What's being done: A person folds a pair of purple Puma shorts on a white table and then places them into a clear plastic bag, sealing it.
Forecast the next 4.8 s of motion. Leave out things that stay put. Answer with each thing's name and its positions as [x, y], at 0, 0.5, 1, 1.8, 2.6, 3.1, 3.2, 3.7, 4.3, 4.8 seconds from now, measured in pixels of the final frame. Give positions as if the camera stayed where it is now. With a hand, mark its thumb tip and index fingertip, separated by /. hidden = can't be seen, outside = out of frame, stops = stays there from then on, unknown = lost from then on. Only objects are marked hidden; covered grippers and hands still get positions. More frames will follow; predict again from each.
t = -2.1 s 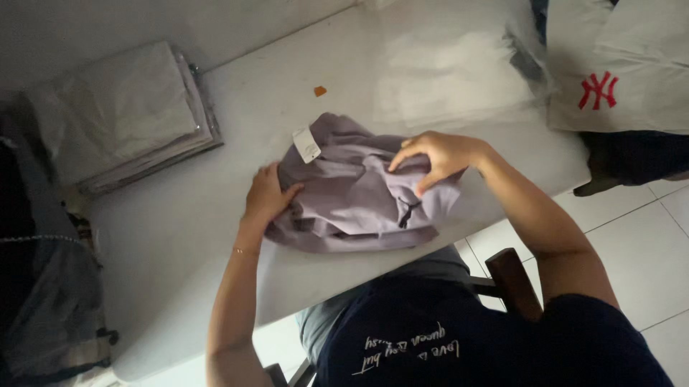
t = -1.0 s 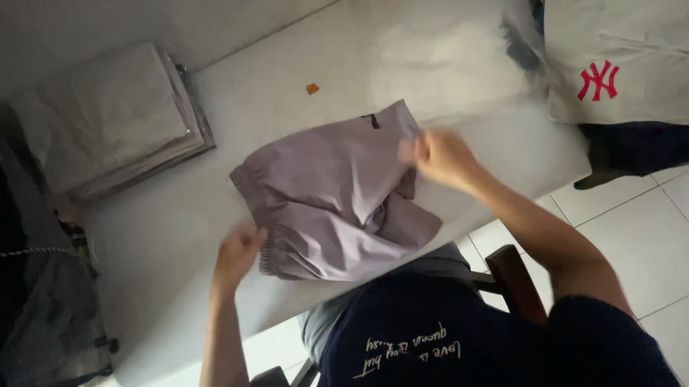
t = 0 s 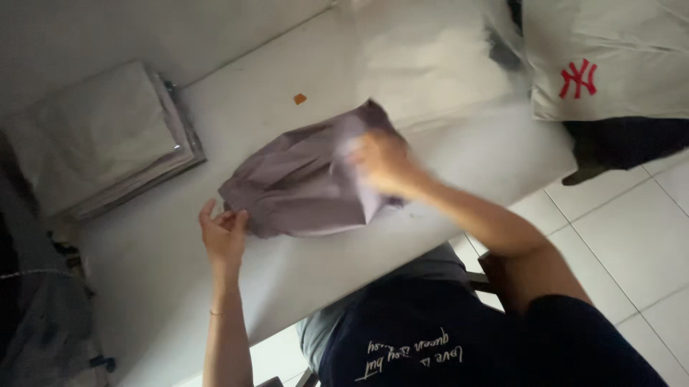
purple Puma shorts: [314, 178] [316, 199] [308, 184] [307, 183] [321, 209] [316, 198] [316, 198] [316, 195] [324, 197] [319, 191]
left hand: [245, 214]/[211, 202] [240, 203]/[228, 206] [210, 193]/[203, 196] [185, 230]/[199, 231] [228, 198]/[235, 207] [204, 180]/[206, 176] [211, 182]/[204, 171] [230, 165]/[226, 170] [240, 163]/[235, 153] [256, 155]/[243, 149]
right hand: [344, 191]/[346, 181] [376, 136]/[389, 121] [378, 87]/[376, 80] [412, 146]/[421, 138] [367, 107]/[380, 112] [372, 95]/[380, 89] [360, 110]/[377, 95] [338, 146]/[337, 130] [366, 106]/[369, 103] [327, 166]/[326, 143]

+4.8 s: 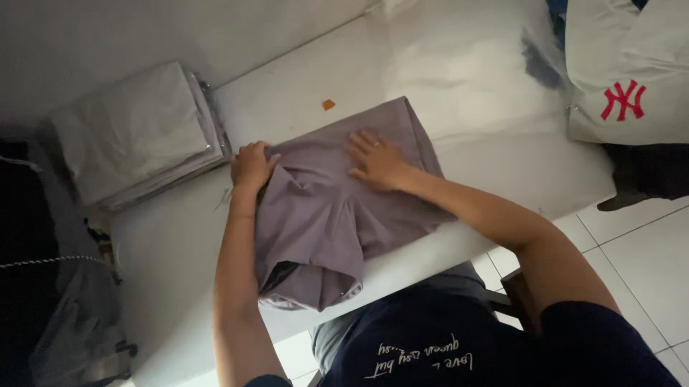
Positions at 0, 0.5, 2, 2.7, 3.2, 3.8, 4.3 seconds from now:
purple Puma shorts: [339, 196] [343, 195] [337, 186] [344, 192] [345, 197] [360, 192] [364, 193]
left hand: [280, 156]/[268, 149] [274, 154]/[253, 143] [415, 88]/[405, 92] [303, 230]/[301, 214] [288, 250]/[286, 241] [348, 99]/[343, 109] [405, 121]/[410, 119]
right hand: [349, 172]/[349, 149] [393, 136]/[400, 112] [436, 218]/[427, 204] [409, 232]/[406, 207] [327, 309]/[320, 297] [404, 218]/[402, 212] [444, 224]/[450, 217]

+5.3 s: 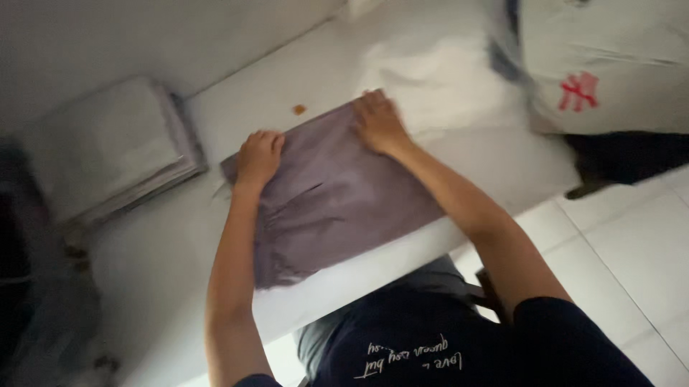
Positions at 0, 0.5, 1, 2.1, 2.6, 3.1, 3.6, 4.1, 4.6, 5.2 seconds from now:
purple Puma shorts: [334, 193] [335, 185] [337, 185] [322, 183] [322, 179] [323, 179] [323, 182] [322, 185] [330, 184] [352, 180]
left hand: [282, 138]/[280, 137] [236, 143]/[237, 150] [251, 147]/[239, 152] [281, 284]/[272, 272] [252, 276]/[254, 275] [313, 191]/[312, 168] [286, 161]/[285, 171] [274, 157]/[275, 150] [197, 198]/[188, 193] [272, 186]/[269, 177]
right hand: [355, 125]/[356, 101] [374, 91]/[374, 89] [375, 92]/[380, 91] [418, 231]/[407, 211] [436, 197]/[439, 201] [314, 219]/[308, 185] [360, 150]/[371, 146] [336, 128]/[345, 101] [234, 173]/[209, 166] [374, 136]/[357, 139]

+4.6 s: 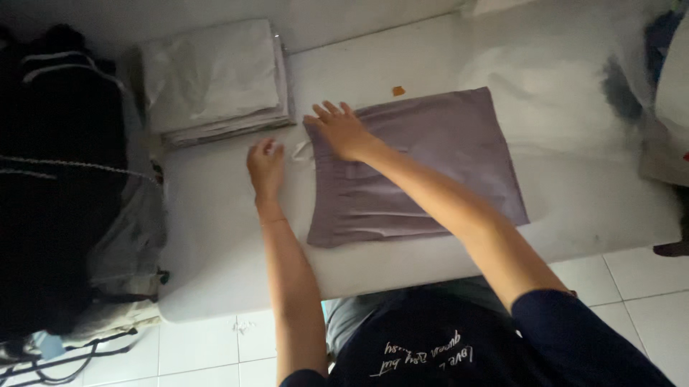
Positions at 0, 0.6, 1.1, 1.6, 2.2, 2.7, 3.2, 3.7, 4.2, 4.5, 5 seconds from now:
purple Puma shorts: [415, 170] [441, 171] [443, 170] [442, 176] [442, 171] [441, 174] [444, 172] [407, 171] [406, 174] [409, 173] [409, 166]
left hand: [282, 147]/[274, 141] [361, 156]/[358, 147] [442, 172]/[440, 140] [416, 135]/[416, 128] [369, 175]/[361, 150] [366, 169]/[361, 162] [406, 162]/[390, 139] [328, 158]/[307, 132] [332, 125]/[313, 130] [346, 122]/[337, 104] [407, 110]/[403, 102]
right hand: [327, 133]/[306, 120] [476, 135]/[460, 133] [459, 174]/[450, 166] [409, 152]/[411, 150] [450, 173]/[451, 153] [430, 144]/[429, 141] [442, 124]/[457, 125] [339, 110]/[343, 112] [465, 108]/[485, 91] [445, 156]/[447, 140] [409, 238]/[412, 239]

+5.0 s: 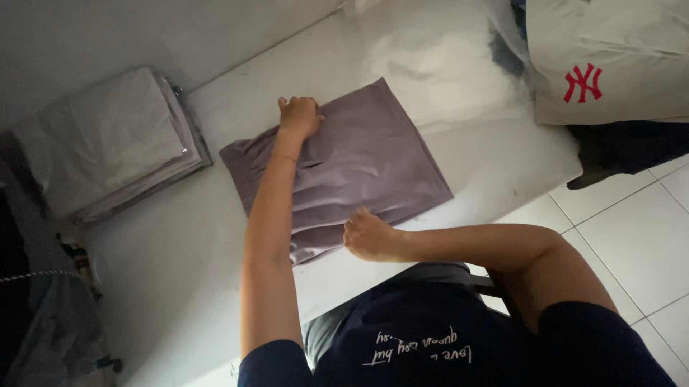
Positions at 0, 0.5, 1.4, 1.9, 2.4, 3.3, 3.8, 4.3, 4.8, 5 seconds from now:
purple Puma shorts: [336, 172] [336, 195] [343, 196] [329, 174] [331, 191] [326, 191] [326, 189] [329, 185] stops
left hand: [321, 117]/[315, 110] [279, 161]/[268, 160] [266, 207]/[268, 203] [214, 183]/[213, 174] [281, 267]/[283, 264] [265, 185]/[253, 188] [262, 185]/[245, 181] [272, 184]/[250, 177] [304, 195]/[285, 171] [310, 204]/[291, 175]
right hand: [354, 242]/[357, 242] [401, 199]/[405, 199] [399, 162]/[392, 142] [398, 110]/[390, 100] [412, 193]/[406, 189] [363, 140]/[376, 134] [360, 142]/[373, 130] [368, 135]/[376, 116] [347, 158]/[344, 128] [368, 145]/[367, 117]

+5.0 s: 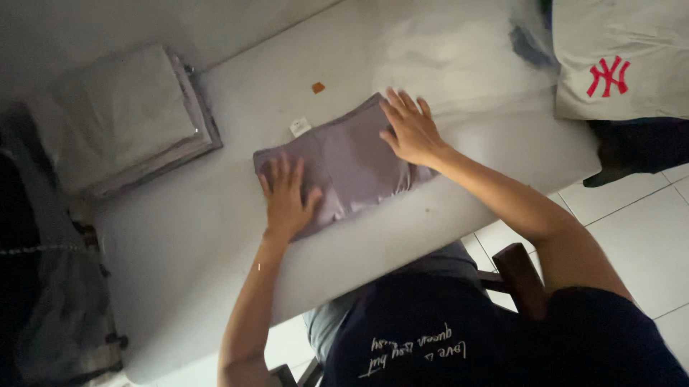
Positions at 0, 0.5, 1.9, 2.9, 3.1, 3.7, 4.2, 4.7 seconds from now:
left hand: [320, 190]/[302, 160] [379, 181]/[367, 147] [307, 230]/[326, 210] [343, 171]/[331, 146] stops
right hand: [381, 132]/[381, 103] [426, 182]/[431, 181] [360, 157]/[353, 130] [354, 197]/[345, 167] [390, 175]/[391, 148] [430, 176]/[434, 168] [432, 170]/[427, 152] [433, 166]/[434, 162]

